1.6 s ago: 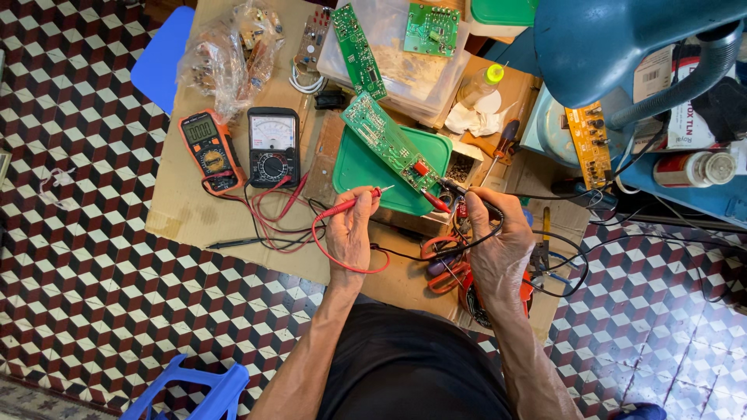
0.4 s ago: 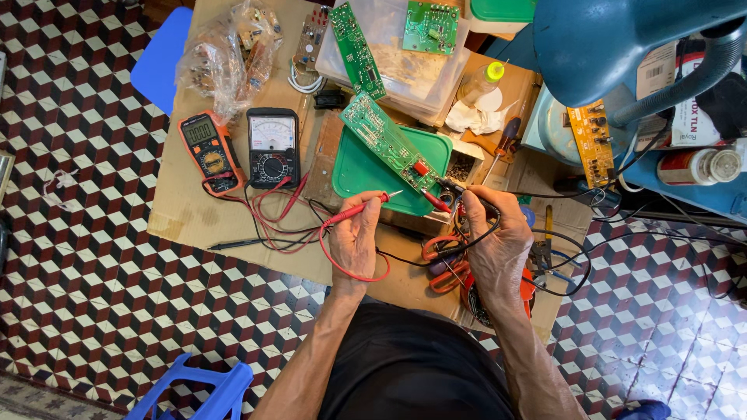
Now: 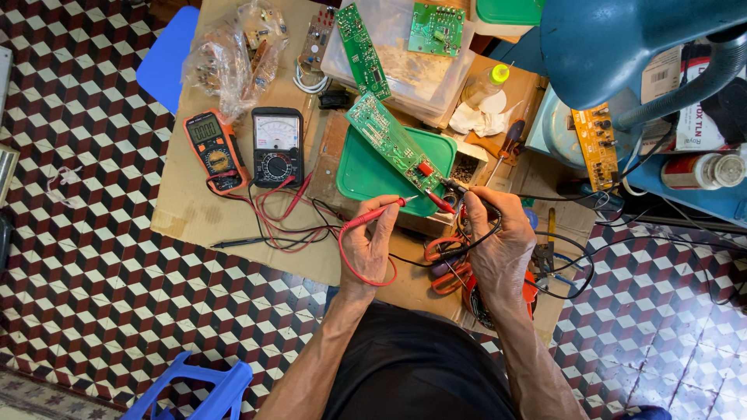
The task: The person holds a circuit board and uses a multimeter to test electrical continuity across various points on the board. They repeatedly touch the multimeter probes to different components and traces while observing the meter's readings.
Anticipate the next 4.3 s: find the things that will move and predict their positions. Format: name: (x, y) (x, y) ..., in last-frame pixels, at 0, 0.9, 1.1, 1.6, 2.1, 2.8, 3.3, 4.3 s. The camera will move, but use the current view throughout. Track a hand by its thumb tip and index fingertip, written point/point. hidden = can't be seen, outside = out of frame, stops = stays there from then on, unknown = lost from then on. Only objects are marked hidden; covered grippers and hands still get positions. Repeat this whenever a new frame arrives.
red multimeter probe: (378, 211) (381, 210) (381, 211) (380, 210) (380, 209) (380, 209) (382, 213) (394, 212)
left hand: (391, 209)/(395, 201) (390, 208)/(394, 200) (391, 208)/(395, 200) (389, 208)/(394, 201) (389, 207)/(395, 200) (390, 209)/(395, 201) (393, 212)/(397, 204) (407, 211)/(408, 202)

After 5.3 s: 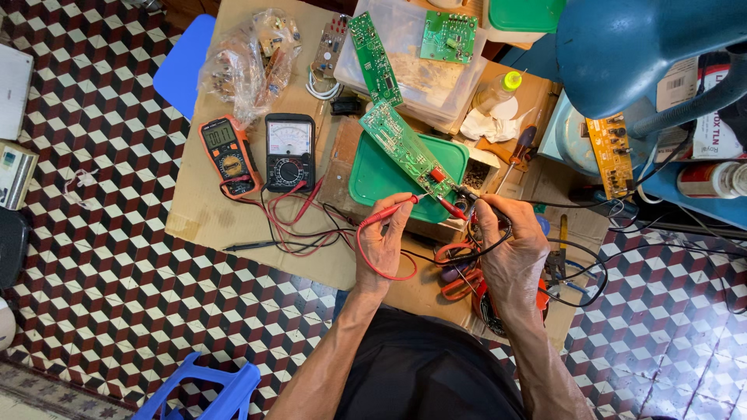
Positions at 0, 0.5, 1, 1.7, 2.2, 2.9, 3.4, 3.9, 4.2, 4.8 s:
red multimeter probe: (394, 208) (393, 209) (393, 208) (392, 205) (394, 200) (383, 202) (385, 204) (408, 203) (410, 203) (415, 202)
left hand: (406, 208)/(409, 199) (404, 209)/(409, 199) (404, 209)/(409, 199) (402, 204)/(408, 195) (401, 202)/(404, 193) (393, 200)/(396, 191) (392, 200)/(398, 193) (419, 204)/(421, 196) (422, 202)/(423, 196) (429, 202)/(428, 191)

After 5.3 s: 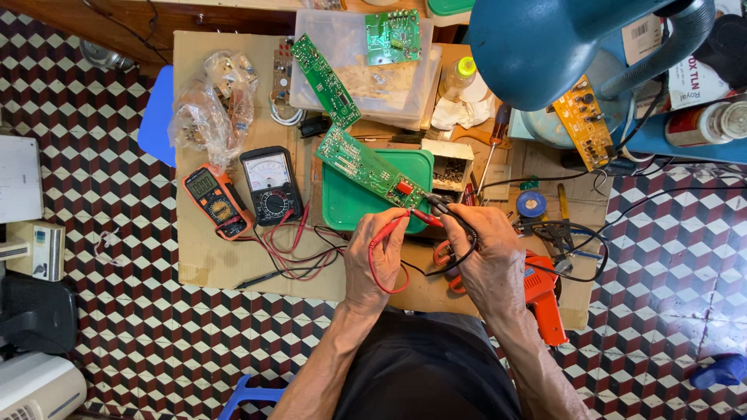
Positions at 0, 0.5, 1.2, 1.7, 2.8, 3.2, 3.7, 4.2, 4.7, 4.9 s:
black multimeter probe: (451, 215) (453, 210) (456, 200) (451, 201) stops
right hand: (448, 222)/(453, 207) (453, 221)/(459, 205) (457, 207)/(454, 197) (450, 207)/(447, 197) (447, 206)/(454, 197) (447, 209)/(453, 197) (446, 206)/(452, 199) (445, 204)/(449, 194) stops

